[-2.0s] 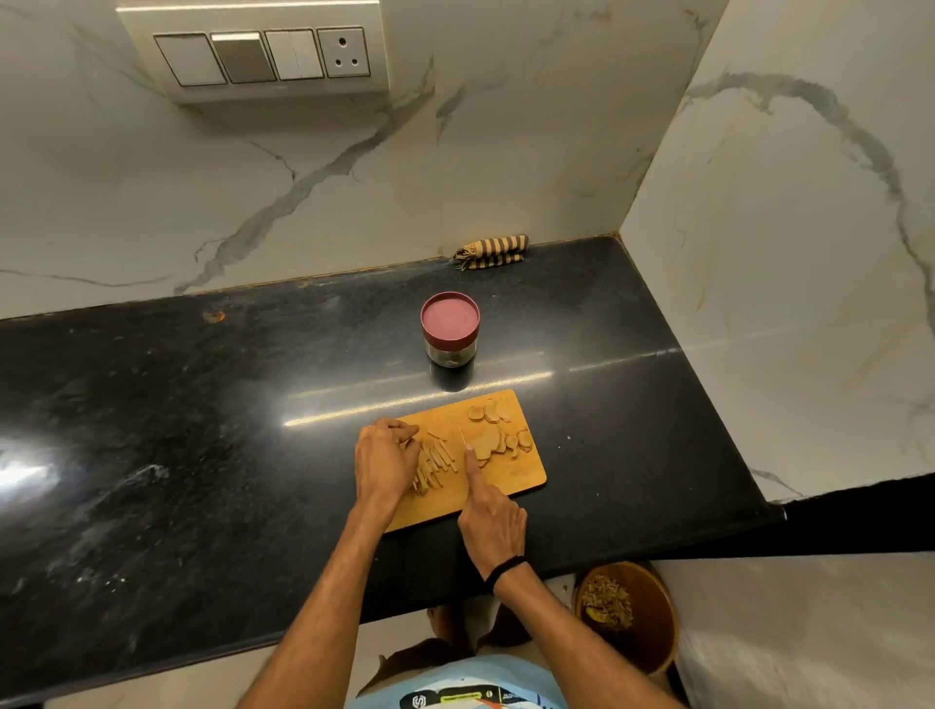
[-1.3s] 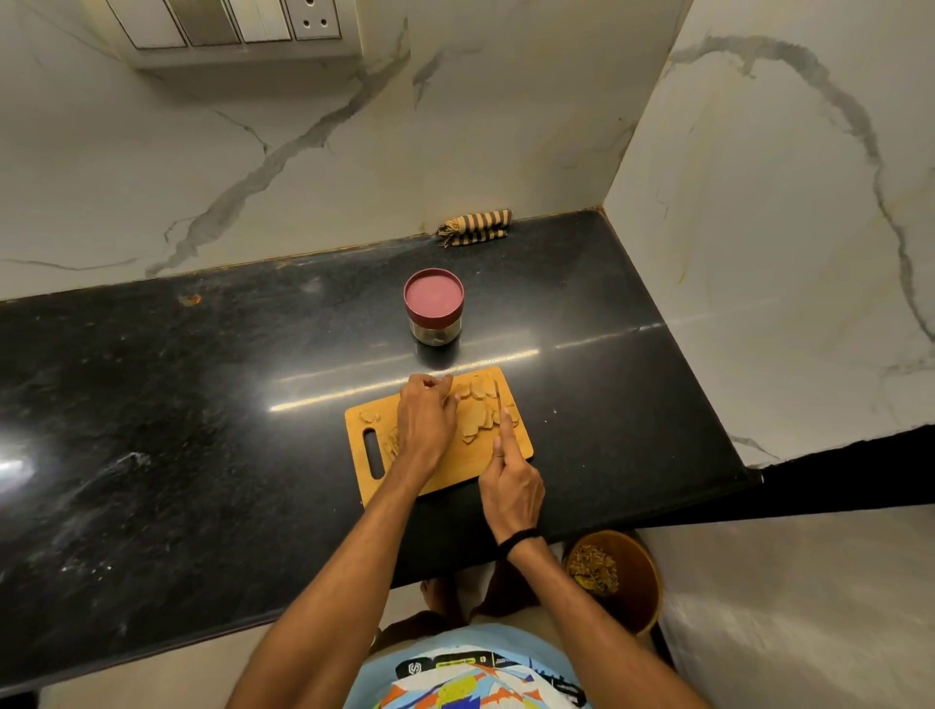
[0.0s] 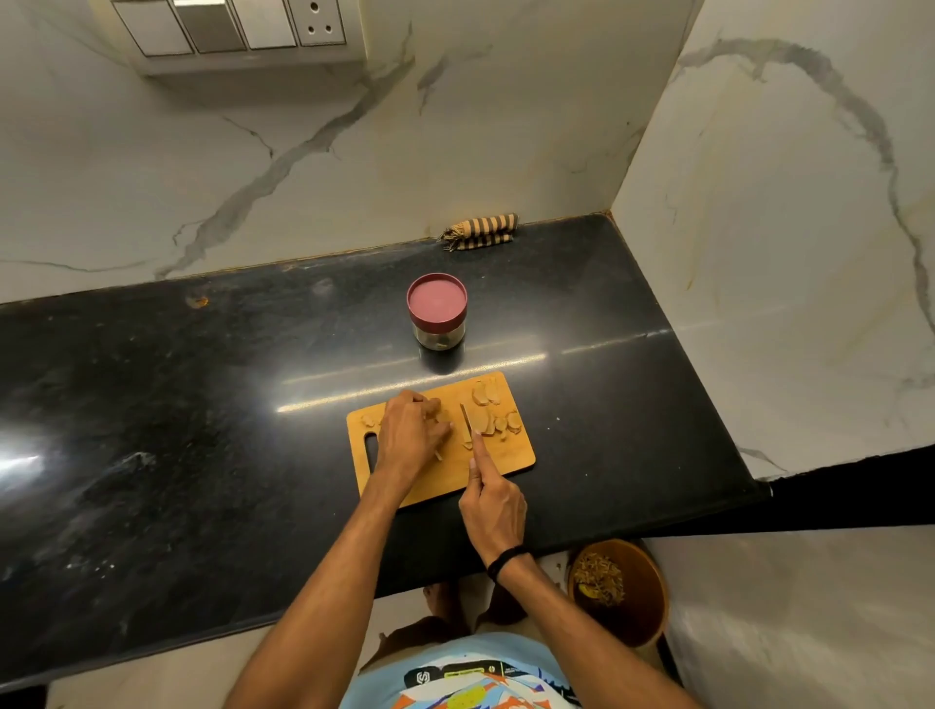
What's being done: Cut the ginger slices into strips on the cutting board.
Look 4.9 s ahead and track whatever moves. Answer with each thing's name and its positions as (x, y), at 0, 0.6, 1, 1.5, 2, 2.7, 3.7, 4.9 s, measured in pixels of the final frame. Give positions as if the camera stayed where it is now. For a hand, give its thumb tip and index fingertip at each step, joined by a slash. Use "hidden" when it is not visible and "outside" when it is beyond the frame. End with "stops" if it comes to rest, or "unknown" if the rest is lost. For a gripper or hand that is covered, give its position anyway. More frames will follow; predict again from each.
small knife with green handle: (473, 433) (456, 432) (454, 433) (454, 453) (454, 434) (450, 425) (449, 429) (452, 436)
left hand: (448, 420)/(432, 400) (440, 425)/(439, 423) (442, 426)/(443, 429) (442, 422)/(440, 435) (440, 422)/(438, 420) (442, 424)/(439, 428) (439, 423)/(437, 422) (438, 426)/(446, 424)
right hand: (473, 465)/(484, 428) (459, 459)/(464, 425) (464, 472)/(465, 427) (462, 521)/(463, 454) (461, 486)/(468, 432) (464, 486)/(463, 423) (459, 479)/(460, 426) (461, 478)/(464, 431)

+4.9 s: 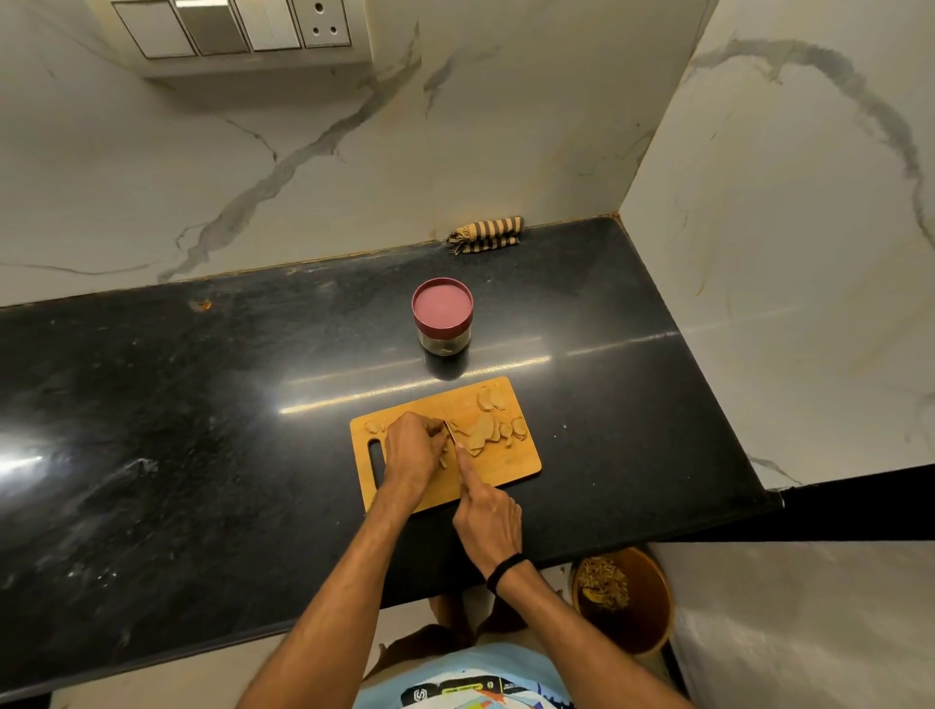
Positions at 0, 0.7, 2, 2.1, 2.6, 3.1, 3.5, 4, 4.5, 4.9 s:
left hand: (443, 434)/(451, 432) (440, 432)/(442, 428) (432, 426)/(430, 419) (431, 425)/(425, 416) (431, 427)/(430, 418) (436, 425)/(435, 422) (436, 424)/(439, 431) (437, 428)/(441, 443) (431, 421)/(432, 419) (418, 415)/(421, 414)
right hand: (467, 488)/(470, 439) (469, 479)/(467, 435) (477, 485)/(476, 435) (475, 484)/(475, 434) (468, 480)/(470, 435) (464, 478)/(465, 432) (467, 492)/(461, 437) (467, 518)/(470, 455) (469, 482)/(465, 433) (471, 468)/(471, 433)

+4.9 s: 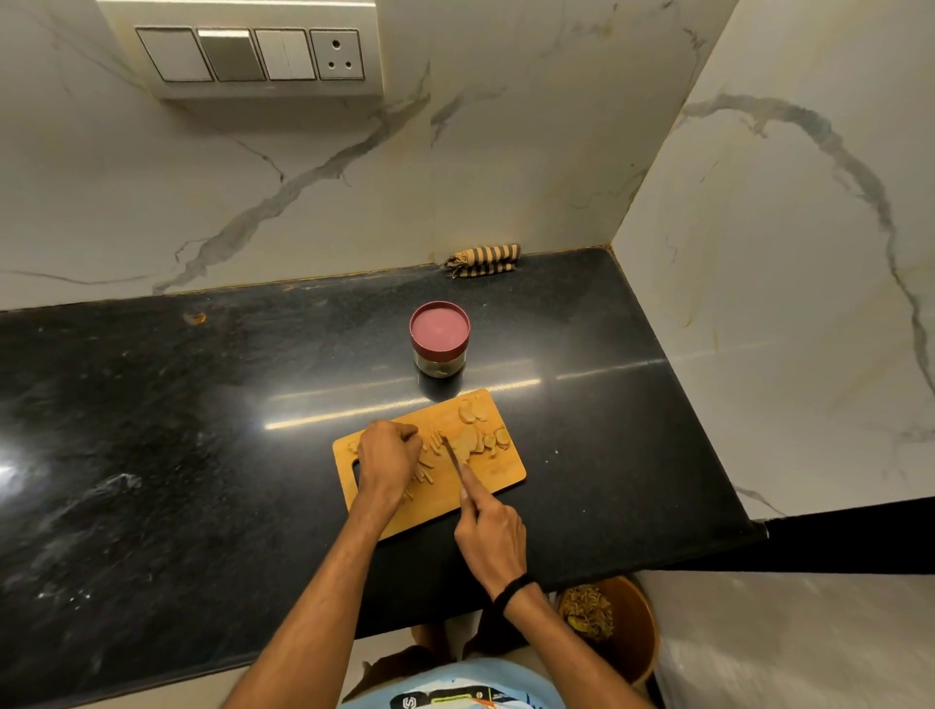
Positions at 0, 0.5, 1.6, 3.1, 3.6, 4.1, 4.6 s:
small knife with green handle: (459, 463) (459, 458) (439, 469) (536, 446) (537, 455) (495, 495) (478, 453)
large ginger slice: (466, 441) (466, 441) (466, 441) (466, 441) (471, 450) (438, 430) (430, 457)
left hand: (412, 437)/(414, 435) (370, 448)/(364, 434) (376, 510)/(344, 455) (374, 486)/(334, 443) (482, 446)/(466, 428) (435, 425)/(426, 423) (431, 452)/(419, 446)
right hand: (464, 493)/(465, 457) (465, 501)/(468, 451) (451, 516)/(455, 464) (526, 477)/(547, 449) (529, 489)/(549, 460) (504, 517)/(497, 485) (492, 469)/(481, 448)

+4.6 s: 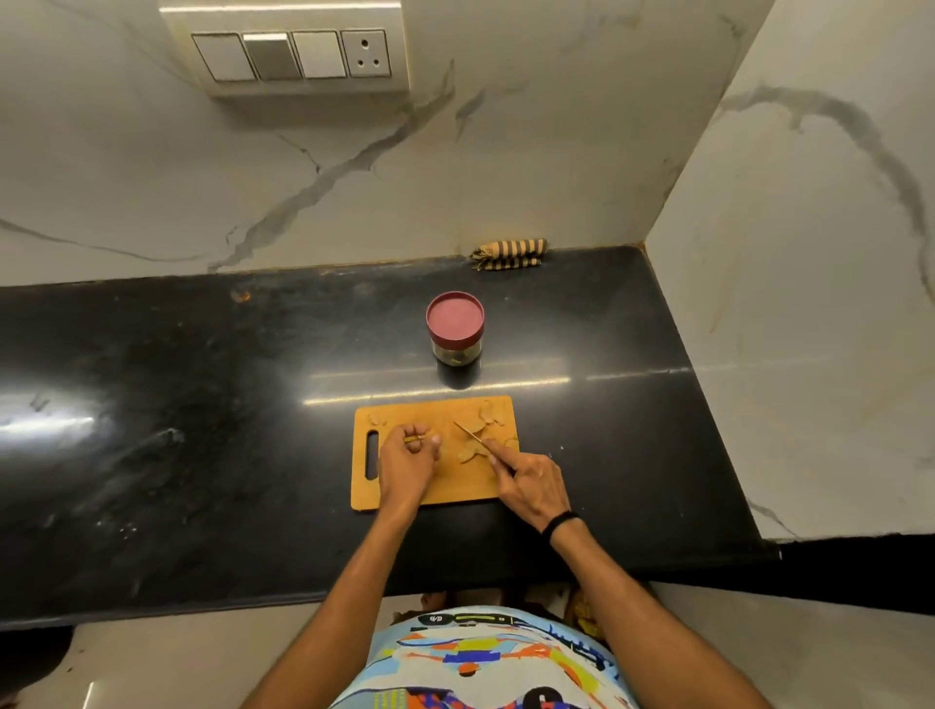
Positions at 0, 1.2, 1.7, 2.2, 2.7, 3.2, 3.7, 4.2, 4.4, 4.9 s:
small knife with green handle: (481, 440) (434, 403) (521, 413) (501, 411) (494, 403) (471, 457) (463, 463) (460, 464) stops
large ginger slice: (435, 440) (439, 440) (449, 452) (450, 459) (448, 458) (451, 460) (450, 459) (450, 460) (451, 466) (448, 469)
left hand: (435, 435)/(425, 428) (434, 431)/(422, 423) (453, 449)/(450, 439) (448, 461)/(445, 439) (450, 467)/(439, 434) (453, 468)/(440, 438) (455, 463)/(443, 435) (446, 449)/(444, 456) (446, 456)/(439, 459) (447, 458)/(452, 471)
right hand: (492, 456)/(484, 435) (450, 412)/(458, 421) (499, 428)/(510, 427) (492, 427)/(506, 426) (484, 411)/(499, 406) (475, 494)/(477, 456) (468, 511)/(470, 464) (468, 515)/(468, 463) (467, 522)/(468, 469) (460, 539)/(464, 476)

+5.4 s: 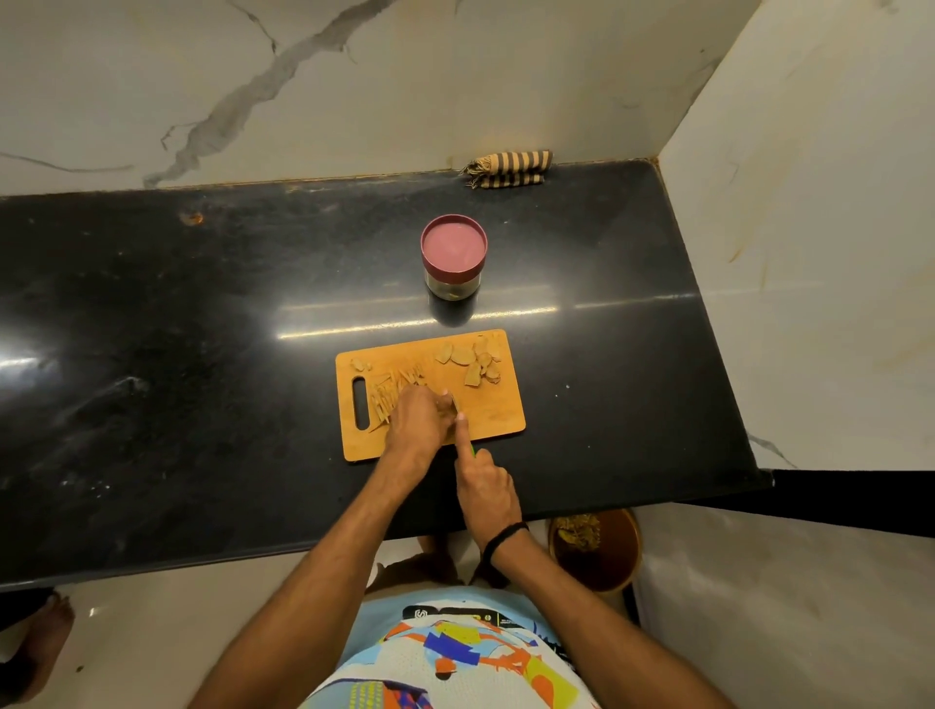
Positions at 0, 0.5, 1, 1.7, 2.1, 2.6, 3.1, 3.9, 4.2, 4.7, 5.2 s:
small knife with green handle: (459, 415) (472, 417) (458, 413) (467, 433) (475, 437) (476, 429) (480, 436) (466, 436) (476, 441) (464, 426) (471, 431)
left hand: (450, 404)/(447, 410) (453, 418)/(439, 395) (447, 403)/(450, 415) (450, 408)/(452, 415) (455, 413)/(446, 413) (451, 417)/(430, 384) (452, 417)/(439, 394) (449, 412)/(445, 412) stops
right hand: (463, 481)/(468, 422) (472, 474)/(478, 425) (462, 463)/(470, 413) (470, 489)/(470, 439) (480, 492)/(481, 445) (471, 478)/(482, 428) (481, 470)/(491, 431) (470, 492)/(472, 442) (480, 499)/(483, 447) (464, 474)/(472, 421) (466, 480)/(478, 429)

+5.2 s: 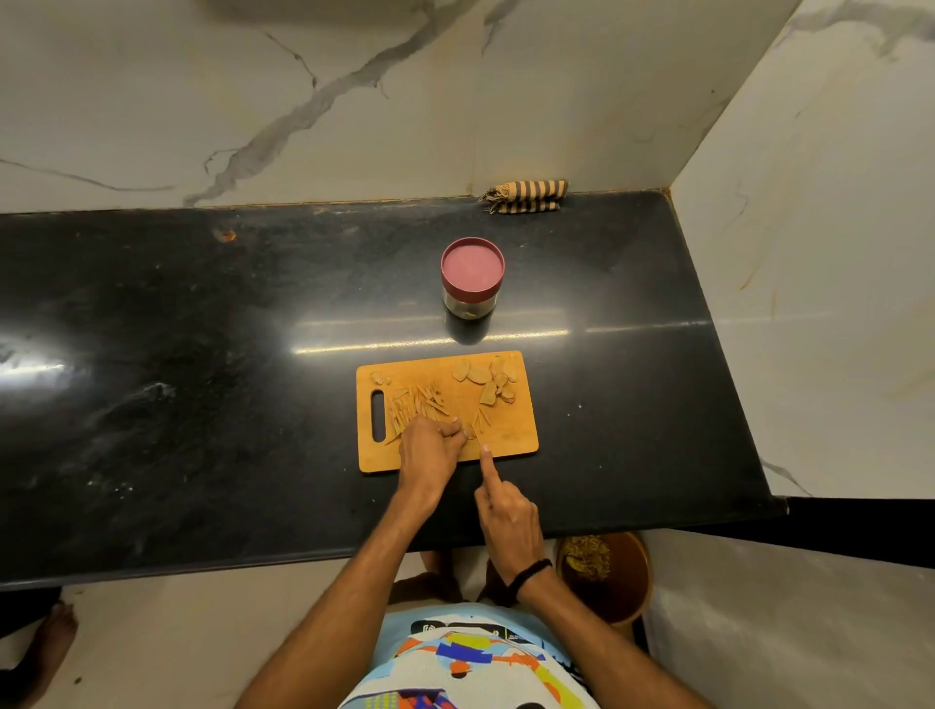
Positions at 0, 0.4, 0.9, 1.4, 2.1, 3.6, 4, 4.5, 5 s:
small knife with green handle: (484, 447) (488, 450) (472, 433) (476, 451) (477, 441) (469, 440) (464, 431) (514, 419) (508, 424)
left hand: (463, 432)/(453, 423) (462, 432)/(452, 422) (461, 431)/(455, 424) (459, 432)/(454, 426) (462, 435)/(453, 422) (419, 412)/(407, 396) (434, 399)/(428, 379) (460, 382)/(456, 361) (460, 391)/(456, 367)
right hand: (477, 497)/(491, 445) (480, 502)/(492, 451) (475, 473)/(486, 428) (476, 508)/(480, 458) (479, 481)/(490, 435) (465, 474)/(481, 435) (460, 464)/(474, 426) (505, 450)/(522, 412) (501, 455)/(516, 417)

